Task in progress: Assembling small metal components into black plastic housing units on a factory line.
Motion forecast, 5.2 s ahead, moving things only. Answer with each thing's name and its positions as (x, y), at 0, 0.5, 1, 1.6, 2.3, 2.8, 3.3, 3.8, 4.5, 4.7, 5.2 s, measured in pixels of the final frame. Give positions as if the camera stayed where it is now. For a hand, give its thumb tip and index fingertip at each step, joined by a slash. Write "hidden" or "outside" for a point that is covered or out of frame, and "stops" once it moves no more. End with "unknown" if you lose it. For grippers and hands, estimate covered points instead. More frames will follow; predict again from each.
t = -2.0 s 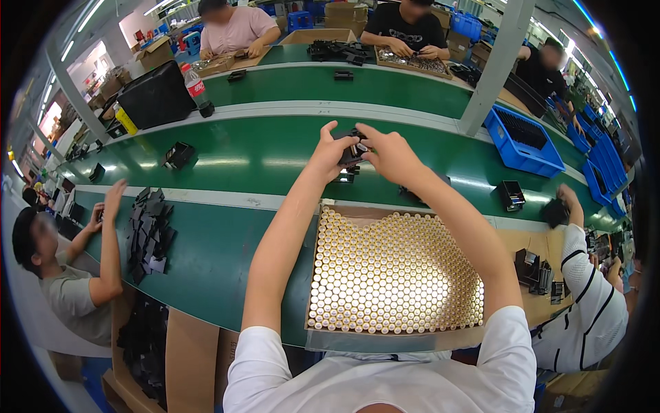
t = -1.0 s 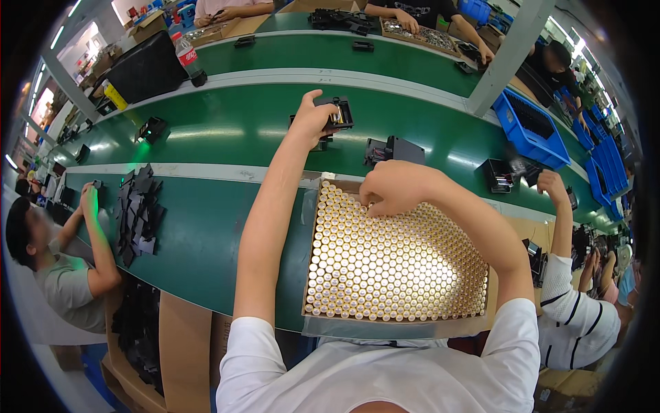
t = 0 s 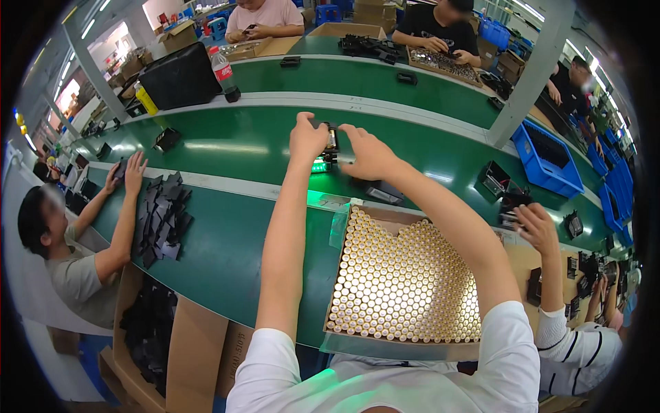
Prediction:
black plastic housing unit: (325, 151) (175, 138) stops
black plastic housing unit: (379, 188) (375, 169) (385, 166) (373, 159) (364, 157) (363, 160) (355, 153) (345, 149) (313, 152) (310, 146) (290, 153)
black plastic housing unit: (497, 183) (497, 183) (497, 183) (497, 183) (497, 183) (497, 183) (497, 183) (497, 183) (497, 183) (497, 183) (324, 134)
bunch of gold batteries: hidden hidden hidden hidden (369, 210) (375, 148) (358, 143) (352, 135) (325, 133) (317, 132) hidden
left hand: (319, 127)/(311, 119) (324, 130)/(325, 117) (371, 153)/(373, 141) (370, 140)/(373, 134) (363, 138)/(364, 133) (365, 128)/(369, 131) (351, 127)/(343, 122) (348, 135)/(338, 117) (318, 135)/(311, 119) (311, 133)/(302, 118) (286, 135)/(271, 123)
right hand: (345, 160)/(353, 155) (361, 167)/(359, 159) (400, 155)/(393, 150) (370, 219)/(377, 229) (366, 197)/(370, 202) (369, 137)/(379, 144) (364, 155)/(365, 134) (357, 131)/(351, 116) (317, 114)/(315, 112) (315, 121)/(313, 122) (323, 122)/(321, 121)

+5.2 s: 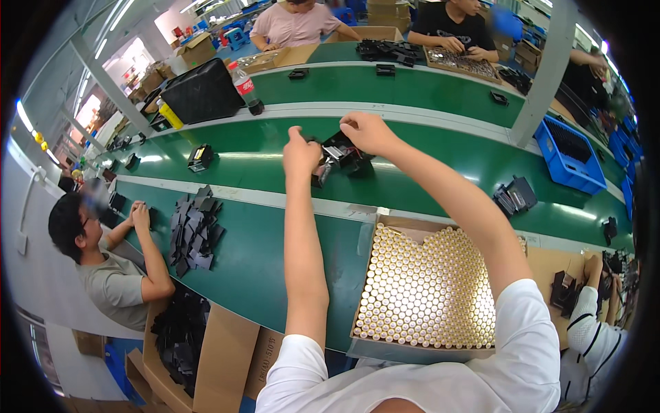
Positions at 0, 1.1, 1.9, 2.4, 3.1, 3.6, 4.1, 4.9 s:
black plastic housing unit: (319, 163) (209, 157) stops
black plastic housing unit: (346, 153) (410, 154) (381, 140) (400, 158) (370, 154) (373, 156) (369, 157) (317, 151)
black plastic housing unit: (515, 195) (515, 195) (515, 195) (515, 195) (515, 195) (515, 195) (515, 195) (351, 170)
bunch of gold batteries: hidden hidden (415, 231) (398, 146) (373, 145) (370, 143) (369, 152) (314, 146)
left hand: (314, 145)/(298, 134) (368, 136)/(368, 131) (359, 128)/(355, 123) (368, 125)/(370, 124) (362, 128)/(351, 124) (367, 142)/(352, 121) (350, 144)/(342, 124) (299, 144)/(282, 133)
right hand: (348, 133)/(347, 131) (410, 238)/(416, 241) (411, 220)/(416, 225) (385, 130)/(390, 139) (378, 145)/(383, 147) (378, 151)/(373, 140) (354, 128)/(353, 120) (331, 160)/(332, 148)

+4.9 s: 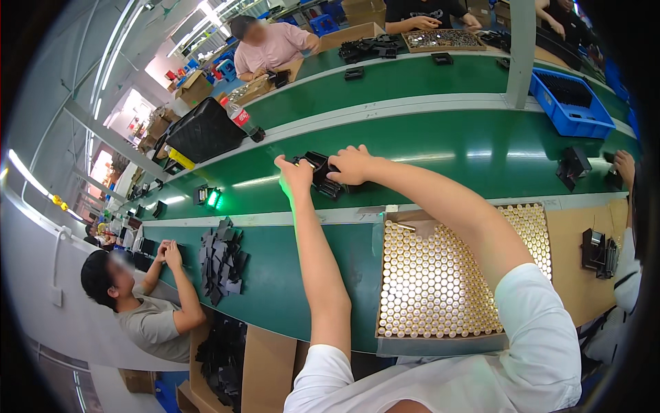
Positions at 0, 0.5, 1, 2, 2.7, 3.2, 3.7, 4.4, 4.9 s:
black plastic housing unit: (310, 167) (289, 169) stops
black plastic housing unit: (333, 181) (382, 175) (390, 172) (377, 158) (433, 131) (399, 164) (404, 170) (369, 169) (344, 173)
bunch of gold batteries: (307, 163) (287, 174) (287, 174) hidden hidden hidden hidden hidden hidden
bunch of gold batteries: hidden hidden hidden hidden hidden hidden (439, 228) (393, 149) (380, 140)
left hand: (301, 162)/(283, 156) (330, 171)/(336, 148) (352, 151)/(352, 133) (329, 166)/(328, 154) (372, 140)/(372, 137) (382, 137)/(374, 133) (386, 139)/(376, 130) (389, 143)/(380, 129) (378, 149)/(365, 129)
right hand: (334, 170)/(333, 158) (387, 147)/(377, 149) (411, 187)/(406, 187) (416, 207)/(417, 200) (384, 140)/(383, 137) (424, 189)/(413, 187) (450, 224)/(442, 230) (408, 155)/(404, 149) (381, 130)/(384, 125)

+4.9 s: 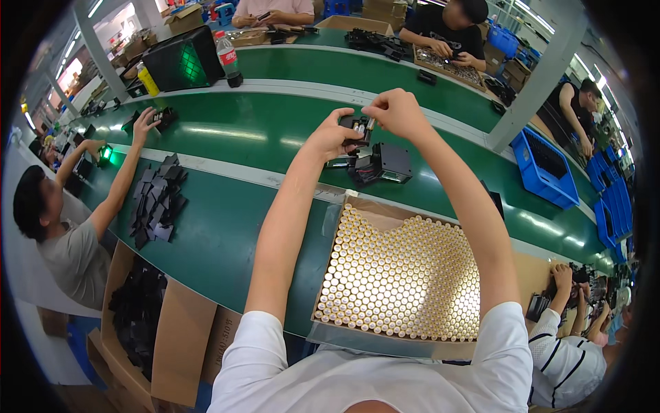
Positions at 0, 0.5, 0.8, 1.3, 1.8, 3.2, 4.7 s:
black plastic housing unit: (353, 135) (322, 130) (306, 133) (189, 122) stops
black plastic housing unit: (382, 163) (382, 163) (334, 168) (361, 145) (387, 144) (377, 153) (390, 155)
gold cylindrical battery: (359, 128) (326, 123) (309, 121) (282, 124) (254, 128) stops
bunch of gold batteries: (368, 125) (331, 122) (313, 121) (287, 124) (261, 127) stops
bunch of gold batteries: hidden hidden hidden hidden hidden (409, 226) (386, 145)
left hand: (357, 134)/(349, 111) (334, 125)/(325, 107) (302, 118)/(291, 101) (306, 110)/(295, 101) (359, 131)/(356, 126) (372, 133)/(370, 135) (382, 131)/(379, 127)
right hand: (370, 117)/(373, 114) (341, 123)/(347, 121) (326, 144)/(331, 135) (341, 149)/(340, 135) (375, 153)/(373, 135) (422, 224)/(412, 222) (390, 143)/(397, 141)

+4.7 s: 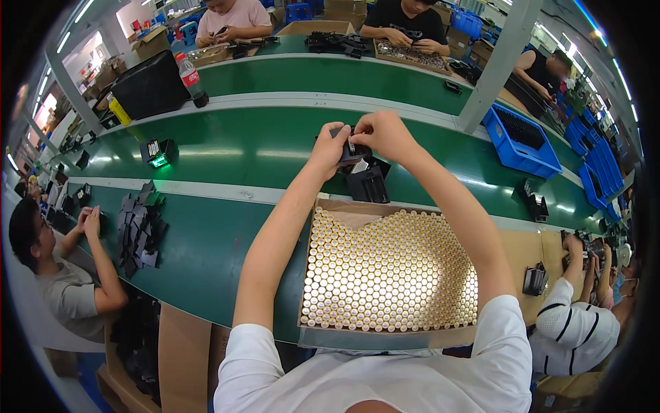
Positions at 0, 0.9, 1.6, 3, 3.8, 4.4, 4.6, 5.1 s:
black plastic housing unit: (353, 153) (347, 144) (319, 125) (234, 136) (213, 146) stops
black plastic housing unit: (367, 181) (367, 181) (339, 180) (293, 177) (253, 174) (317, 142) (314, 141) (322, 137)
bunch of gold batteries: (351, 144) (348, 137) (324, 130) (263, 133) (229, 140) (204, 147) (204, 147) hidden
left hand: (347, 130)/(344, 127) (355, 142)/(337, 121) (333, 135)/(317, 118) (272, 132)/(265, 120) (212, 145)/(197, 142) (316, 127)/(314, 127) (320, 127)/(319, 122) (318, 124)/(316, 118)
right hand: (355, 141)/(361, 138) (403, 203)/(395, 200) (370, 210)/(367, 213) (278, 122)/(275, 116) (270, 164)/(274, 164) (342, 136)/(348, 145) (330, 183)/(340, 192) (333, 205)/(341, 213)

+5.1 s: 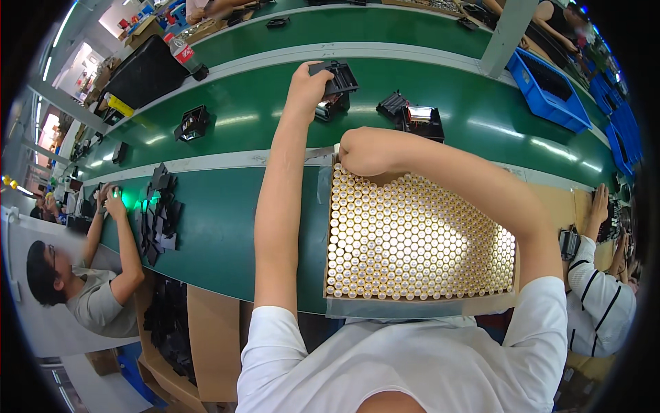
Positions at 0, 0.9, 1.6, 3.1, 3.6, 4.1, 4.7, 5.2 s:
black plastic housing unit: (334, 88) (335, 93) (301, 92) (210, 113) (193, 130) stops
black plastic housing unit: (415, 118) (415, 118) (415, 118) (258, 124) (320, 117) (374, 106) (369, 97) (346, 98)
bunch of gold batteries: hidden (344, 89) (282, 73) (188, 113) (193, 121) (197, 130) stops
left hand: (327, 75)/(324, 68) (324, 76)/(324, 70) (294, 75)/(284, 71) (229, 105)/(216, 98) (238, 99)/(221, 96) (352, 94)/(343, 82) (355, 81)/(351, 56) (335, 81)/(322, 68)
right hand: (353, 160)/(364, 168) (341, 85)/(350, 95) (315, 89)/(310, 77) (267, 127)/(278, 120) (361, 122)/(358, 114) (404, 120)/(405, 115) (368, 78)/(365, 89) (376, 141)/(376, 147)

